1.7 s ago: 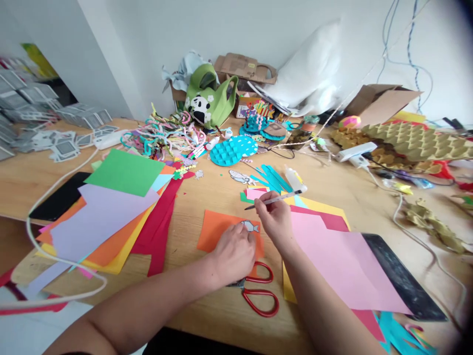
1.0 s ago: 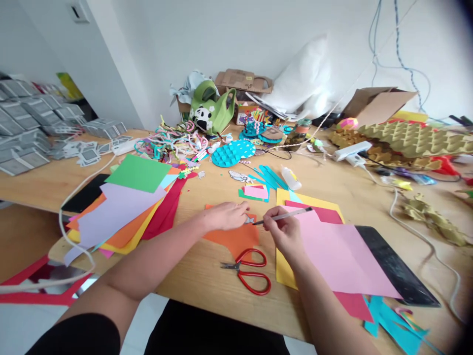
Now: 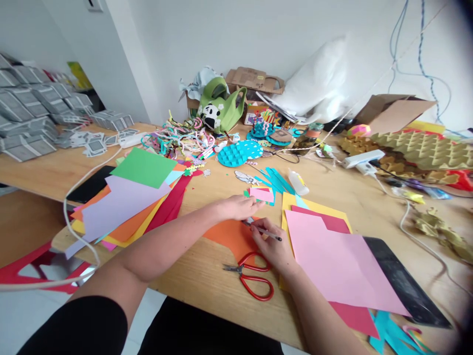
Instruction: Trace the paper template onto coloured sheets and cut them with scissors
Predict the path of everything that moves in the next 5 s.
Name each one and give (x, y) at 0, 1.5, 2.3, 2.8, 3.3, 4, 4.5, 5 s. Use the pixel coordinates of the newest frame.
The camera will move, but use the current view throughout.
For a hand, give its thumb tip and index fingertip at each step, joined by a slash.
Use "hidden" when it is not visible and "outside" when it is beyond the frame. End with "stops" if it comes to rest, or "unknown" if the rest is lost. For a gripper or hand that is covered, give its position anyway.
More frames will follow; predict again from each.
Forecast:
grey pen: (264, 231) (266, 231) (266, 229) (267, 228) (269, 227) (270, 228) stops
left hand: (263, 206)/(258, 210) (251, 213)/(251, 211) (249, 220)/(253, 219) (249, 221)/(252, 224) stops
right hand: (253, 228)/(253, 230) (255, 228)/(256, 231) (257, 225)/(258, 231) (257, 225)/(259, 230) (258, 225)/(261, 231) (260, 224)/(262, 230) stops

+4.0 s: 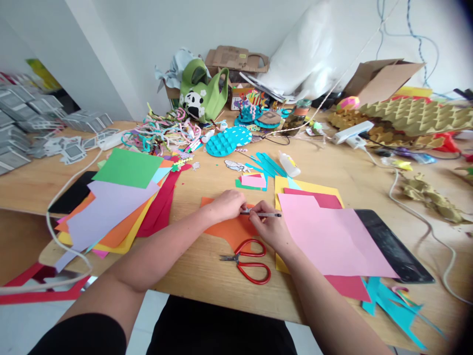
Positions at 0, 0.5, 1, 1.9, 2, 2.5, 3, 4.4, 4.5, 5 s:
grey pen: (262, 214) (262, 214) (265, 212) (269, 208) stops
right hand: (252, 212)/(254, 217) (251, 212)/(255, 218) (254, 211)/(258, 217) (259, 209)/(260, 214) (259, 209)/(260, 213) (260, 209)/(260, 213) (261, 209)/(261, 213) (263, 208)/(264, 212) stops

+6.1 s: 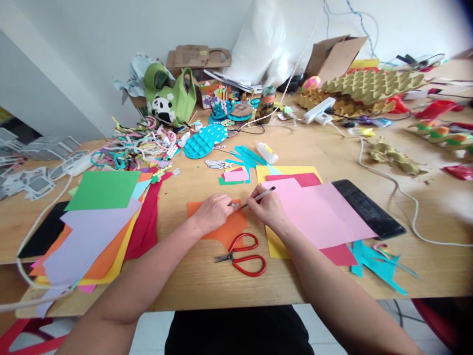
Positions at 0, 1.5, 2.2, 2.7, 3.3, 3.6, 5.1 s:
grey pen: (259, 196) (259, 194) (259, 195) (265, 192) (252, 211) (246, 214) (230, 179)
small white paper template: (236, 206) (236, 206) (235, 206) (235, 205) (211, 167) stops
left hand: (236, 209)/(235, 210) (233, 208)/(233, 210) (235, 208)/(231, 211) (235, 209)/(233, 211) (212, 204)/(220, 195) (210, 210)/(217, 200) (210, 214)/(217, 205)
right hand: (250, 200)/(253, 202) (245, 200)/(247, 203) (245, 202)/(248, 204) (248, 196)/(251, 200) (240, 201)/(237, 196) (237, 205)/(233, 202) (223, 178)/(222, 172)

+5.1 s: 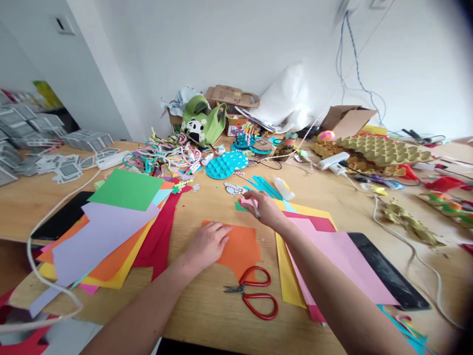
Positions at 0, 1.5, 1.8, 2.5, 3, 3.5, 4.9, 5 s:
grey pen: (256, 207) hidden hidden (264, 223) stops
orange paper sheet: (235, 247) (235, 249) (234, 249) (237, 212) (209, 206) (210, 208) (214, 204) (215, 204)
red-handled scissors: (252, 291) (252, 291) (252, 291) (252, 291) (253, 291) (257, 246) stops
left hand: (226, 236)/(234, 229) (217, 235)/(228, 217) (217, 235)/(227, 216) (218, 214)/(222, 211) (207, 210)/(204, 204) (207, 210)/(205, 204) (214, 217)/(214, 208) (215, 217)/(215, 208)
right hand: (243, 204)/(243, 198) (256, 229)/(256, 229) (256, 229)/(255, 229) (275, 215)/(274, 222) (255, 295)/(253, 285) (250, 254)/(257, 244) (240, 245)/(256, 251) (239, 245)/(255, 252)

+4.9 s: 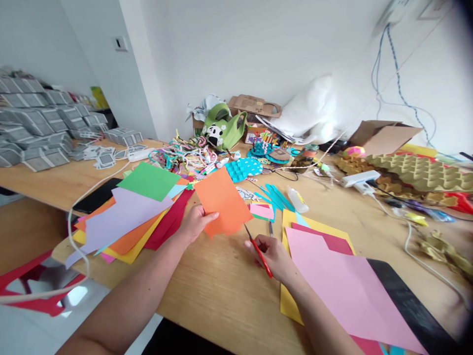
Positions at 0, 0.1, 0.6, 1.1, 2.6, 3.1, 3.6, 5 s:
orange paper sheet: (223, 202) (224, 202) (226, 206) (227, 207) (227, 208) (228, 209) (230, 212) (232, 213)
left hand: (221, 214)/(222, 207) (222, 215)/(223, 207) (224, 218)/(225, 210) (224, 218)/(225, 210) (225, 219)/(227, 212) (225, 221)/(228, 213) (227, 224)/(230, 217) (230, 224)/(232, 218)

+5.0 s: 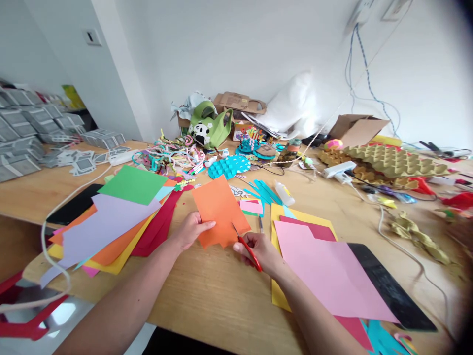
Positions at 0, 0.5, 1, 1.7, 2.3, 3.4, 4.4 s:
left hand: (219, 223)/(222, 217) (218, 224)/(221, 216) (218, 224)/(221, 217) (219, 225)/(221, 217) (220, 227)/(224, 220) (222, 229)/(226, 224) (224, 233)/(228, 227)

